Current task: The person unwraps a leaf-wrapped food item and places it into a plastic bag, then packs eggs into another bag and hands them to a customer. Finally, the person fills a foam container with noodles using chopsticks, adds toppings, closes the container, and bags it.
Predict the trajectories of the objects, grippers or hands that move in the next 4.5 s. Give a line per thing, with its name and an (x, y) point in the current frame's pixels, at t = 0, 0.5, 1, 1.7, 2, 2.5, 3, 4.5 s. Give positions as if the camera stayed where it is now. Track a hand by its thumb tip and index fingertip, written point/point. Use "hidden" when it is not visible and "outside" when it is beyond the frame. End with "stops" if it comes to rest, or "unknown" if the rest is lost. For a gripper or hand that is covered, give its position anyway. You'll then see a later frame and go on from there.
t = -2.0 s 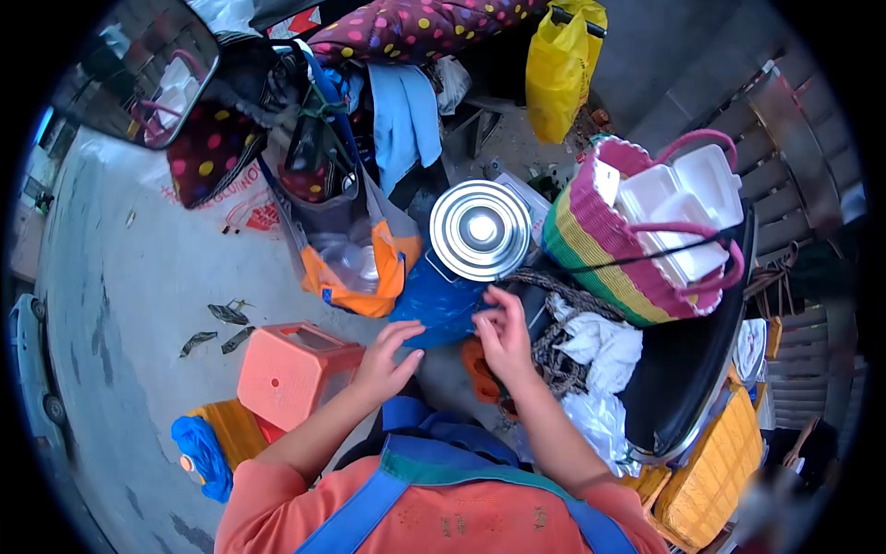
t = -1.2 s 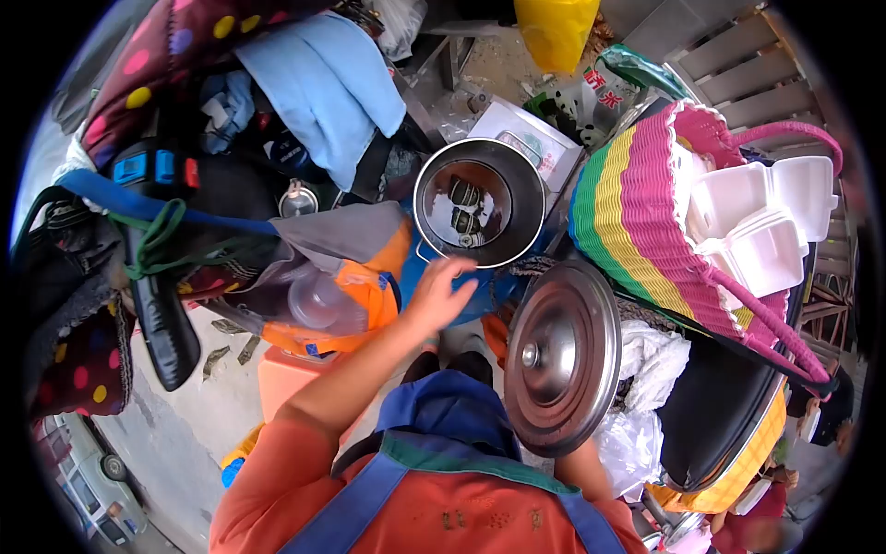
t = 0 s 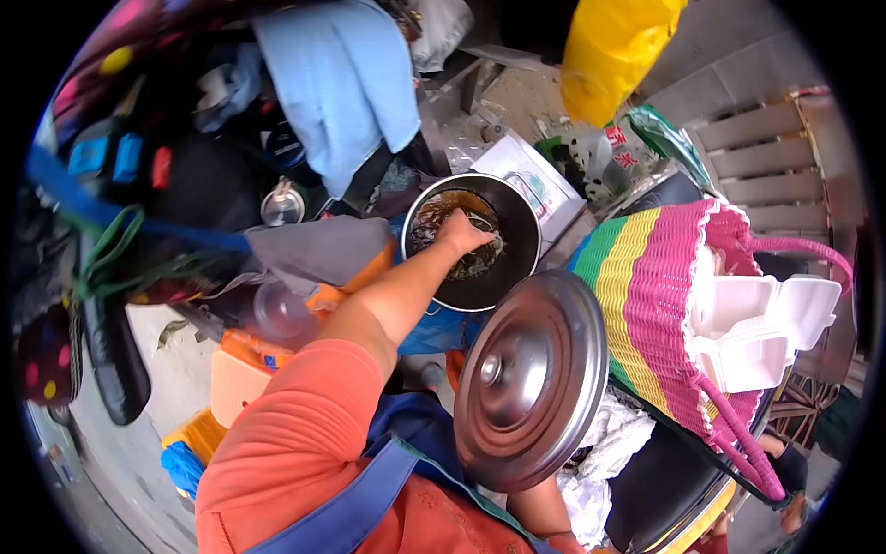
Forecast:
round steel pot lid: (527, 379) (454, 274) (452, 315) (404, 459) (404, 459) hidden hidden hidden
sticky rice dumpling: (479, 227) (380, 417) (304, 542) outside outside outside outside outside
thin white string: hidden hidden (322, 517) outside outside outside outside outside
broad olive green bamboo leaf: hidden (395, 386) (324, 518) outside outside outside outside outside
crumpled blue plastic bag: (181, 467) (181, 467) (181, 467) (181, 467) (181, 467) (181, 467) (208, 511) (220, 492)
left hand: (485, 243)/(461, 214) (414, 391)/(403, 364) (334, 519)/(322, 505) outside outside outside outside outside
right hand: (503, 407)/(511, 384) (448, 275)/(454, 241) (440, 314)/(434, 291) (330, 545)/(317, 535) outside outside outside (184, 503)/(183, 494)

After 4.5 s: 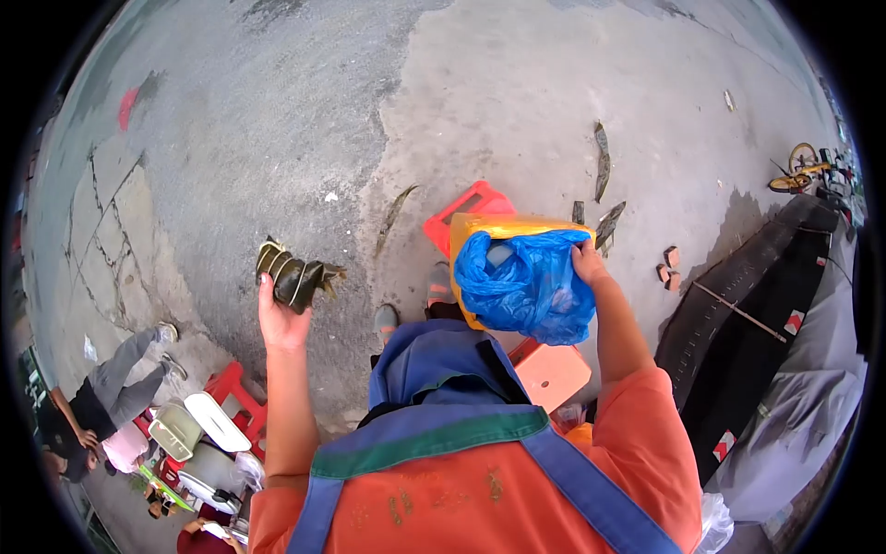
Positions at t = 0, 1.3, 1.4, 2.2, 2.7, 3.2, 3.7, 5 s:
sticky rice dumpling: (288, 276) (260, 313) (260, 320) (267, 326) (259, 328) (287, 319) (220, 334) (156, 337)
thin white string: (280, 263) (256, 306) (256, 313) (261, 316) (256, 304) (315, 237) (405, 248) (285, 240)
broad olive green bamboo leaf: (293, 280) (267, 316) (267, 323) (272, 328) (267, 332) (287, 319) (221, 334) (157, 332)
crumpled blue plastic bag: (526, 284) (520, 301) (516, 304) (503, 323) stops
left hand: (263, 274)/(278, 258) (246, 321)/(253, 293) (247, 328)/(251, 301) (264, 331)/(262, 304) (262, 331)/(250, 301) (304, 341)/(268, 306) (226, 336)/(213, 312) (134, 354)/(137, 318)
right hand: (571, 241)/(576, 243) (467, 275)/(469, 269) (465, 283)/(468, 272) (450, 281)/(461, 274) (265, 276)/(273, 274) (338, 33)/(338, 39) (627, 196)/(631, 209) (325, 222)/(331, 225)

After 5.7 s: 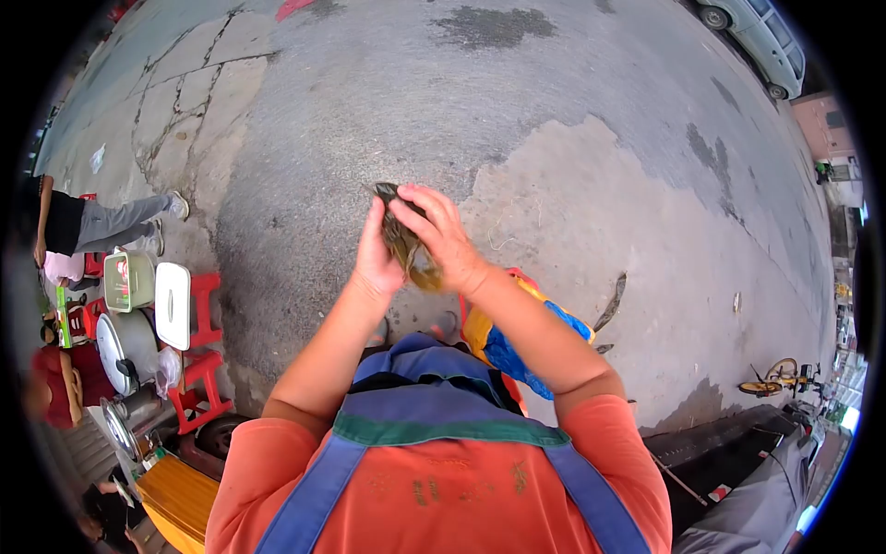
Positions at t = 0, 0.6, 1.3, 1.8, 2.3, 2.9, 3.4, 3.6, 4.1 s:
sticky rice dumpling: (399, 229) (418, 233) (304, 219) (249, 311) (248, 315) (295, 218) (307, 175) (358, 176) (395, 177)
long dark green bamboo leaf: hidden (410, 206) (331, 260) (228, 243) (276, 282) (390, 262) (566, 181) (534, 237) (512, 274)
broad olive green bamboo leaf: (403, 235) (414, 225) (275, 190) (191, 232) (228, 272) (287, 239) (280, 172) (321, 137) (375, 143)
left hand: (366, 197)/(402, 189) (413, 207)/(425, 203) (255, 184)/(287, 173) (201, 283)/(247, 265) (212, 285)/(236, 274) (247, 194)/(283, 183) (244, 146)/(266, 135) (305, 130)/(325, 129) (365, 135)/(380, 135)
right hand: (400, 260)/(395, 207) (374, 163)/(391, 147) (427, 316)/(416, 271) (263, 335)/(292, 282) (263, 272)/(260, 265) (453, 229)/(426, 257) (607, 166)/(598, 172) (512, 117)/(504, 117) (418, 102)/(431, 106)

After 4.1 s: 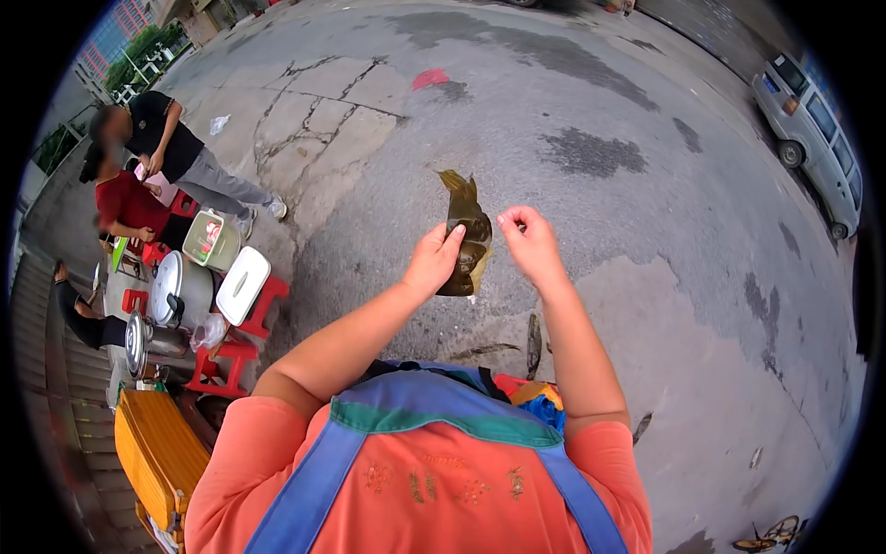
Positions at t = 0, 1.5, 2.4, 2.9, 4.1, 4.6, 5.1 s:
sticky rice dumpling: (472, 260) (470, 287) (251, 369) (224, 527) outside outside outside
broad olive green bamboo leaf: (467, 235) (472, 248) (235, 373) (215, 536) outside outside outside
left hand: (462, 229)/(471, 231) (465, 243)/(476, 246) (222, 369)/(231, 361) (217, 537)/(213, 524) outside outside outside
right hand: (497, 219)/(504, 223) (486, 257)/(497, 254) (540, 362)/(544, 363) (263, 407)/(251, 392) unknown

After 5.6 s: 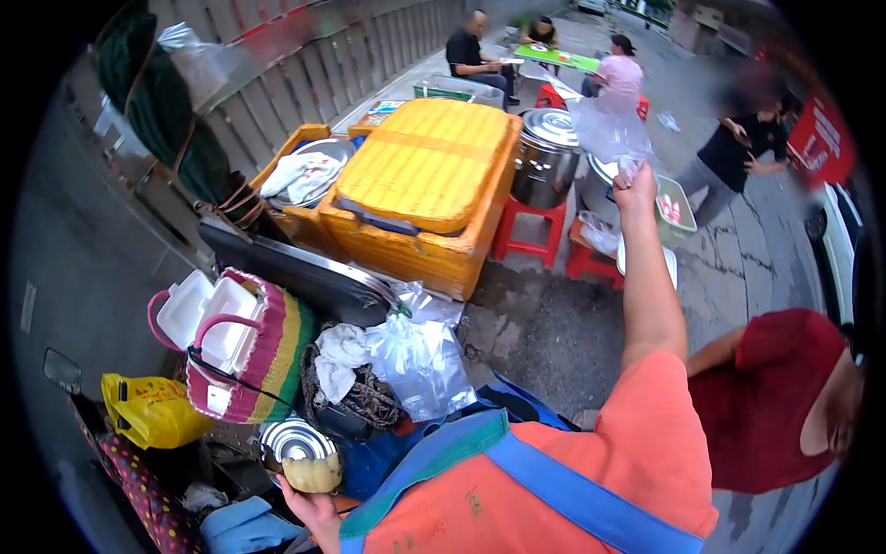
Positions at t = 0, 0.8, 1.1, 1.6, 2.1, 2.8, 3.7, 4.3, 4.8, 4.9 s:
sticky rice dumpling: (313, 472) (352, 420) (345, 450) (346, 511) (368, 513) (497, 449) (629, 359) (648, 345) (600, 305) (614, 301)
broad olive green bamboo leaf: (274, 463) (348, 404) (313, 442) (295, 516) (310, 522) (483, 392) (662, 317) (667, 284) (594, 264) (598, 276)
clear plastic bag: (613, 133) (733, 297) (724, 295) (716, 375) stops
clear plastic bag: hidden hidden hidden (407, 386) (424, 385) (527, 369) (696, 319) (668, 292) (650, 350) (630, 348)
left hand: (275, 477)/(286, 459) (314, 428)/(328, 412) (303, 457)/(315, 441) (305, 516)/(314, 498) (323, 517)/(338, 502) (453, 400)/(488, 385) (619, 317)/(636, 330) (641, 303)/(647, 309) (591, 274)/(599, 275) (599, 277)/(608, 278)
right hand: (642, 158)/(635, 157) (730, 298)/(722, 293) (717, 315)/(709, 308) (410, 364)/(407, 387) (437, 356)/(428, 359) (547, 306)/(541, 316) (698, 301)/(684, 299) (652, 280)/(658, 254) (615, 371)/(628, 304) (592, 356)/(616, 306)

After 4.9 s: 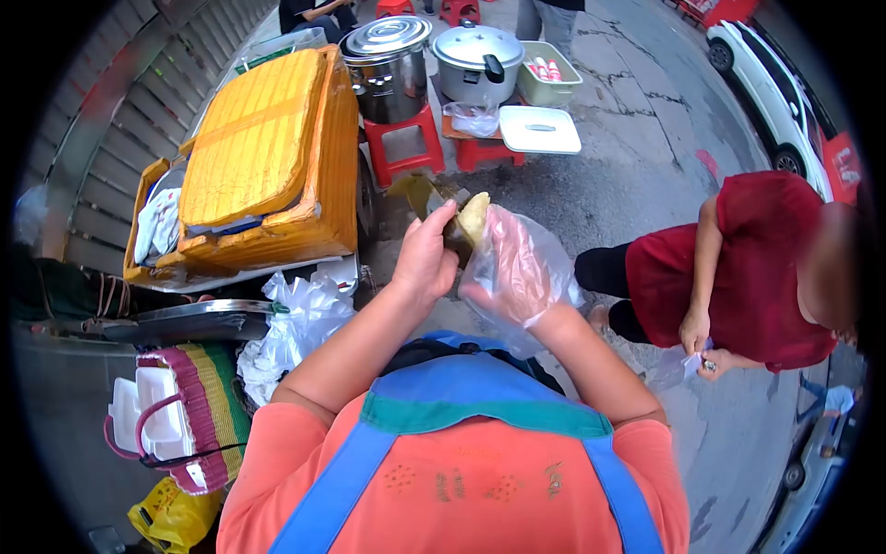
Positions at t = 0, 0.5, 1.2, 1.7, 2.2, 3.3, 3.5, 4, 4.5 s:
sticky rice dumpling: (473, 222) (563, 236) (663, 368) (708, 446) (731, 428) (508, 87) (520, 36) outside outside
broad olive green bamboo leaf: (432, 202) (533, 195) (692, 357) (718, 397) (764, 387) hidden hidden hidden hidden
clear plastic bag: (521, 274) (559, 277) (650, 382) (694, 459) (709, 443) (516, 96) (518, 35) outside outside
left hand: (440, 198)/(457, 192) (549, 230)/(546, 235) (639, 365)/(645, 358) (691, 384)/(699, 383) (720, 411)/(704, 426) (497, 58)/(489, 35) (524, 65)/(537, 36) outside (389, 73)/(380, 75)
right hand: (472, 301)/(477, 229) (545, 251)/(585, 230) (677, 372)/(666, 359) (715, 453)/(713, 439) (740, 438)/(733, 415) (527, 73)/(502, 75) (540, 35)/(514, 31) outside outside

